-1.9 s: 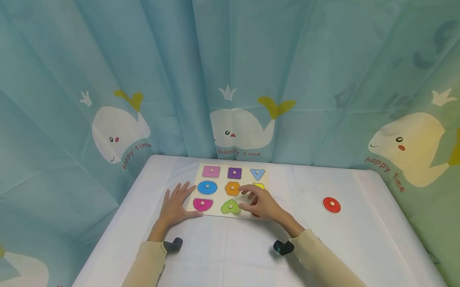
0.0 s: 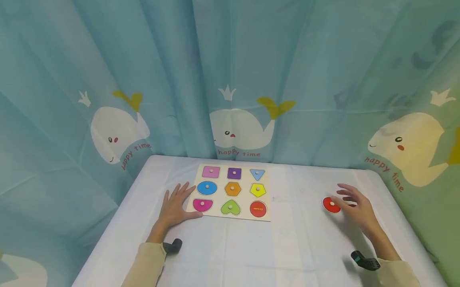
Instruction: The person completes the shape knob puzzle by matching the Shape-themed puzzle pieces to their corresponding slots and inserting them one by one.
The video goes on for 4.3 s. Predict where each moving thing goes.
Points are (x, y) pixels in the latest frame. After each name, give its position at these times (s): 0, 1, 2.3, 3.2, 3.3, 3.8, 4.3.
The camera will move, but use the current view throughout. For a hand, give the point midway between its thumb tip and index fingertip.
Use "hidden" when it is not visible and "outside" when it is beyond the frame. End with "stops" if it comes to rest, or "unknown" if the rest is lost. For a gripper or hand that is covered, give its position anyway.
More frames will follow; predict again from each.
red round puzzle piece: (331, 204) (332, 204) (332, 205) (332, 205) (331, 205) (327, 200) (320, 193)
right hand: (336, 192) (332, 205) (333, 206) (335, 207) (334, 206) (330, 200) (322, 192)

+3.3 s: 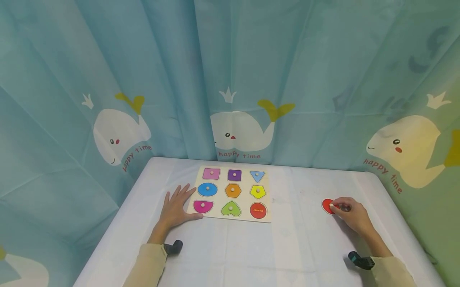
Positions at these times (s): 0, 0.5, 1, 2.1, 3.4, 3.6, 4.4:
red round puzzle piece: (331, 206) (326, 201) (319, 194) (300, 189) (265, 203) (262, 206) (259, 210)
right hand: (334, 208) (329, 201) (322, 194) (301, 190) (265, 203) (262, 206) (258, 211)

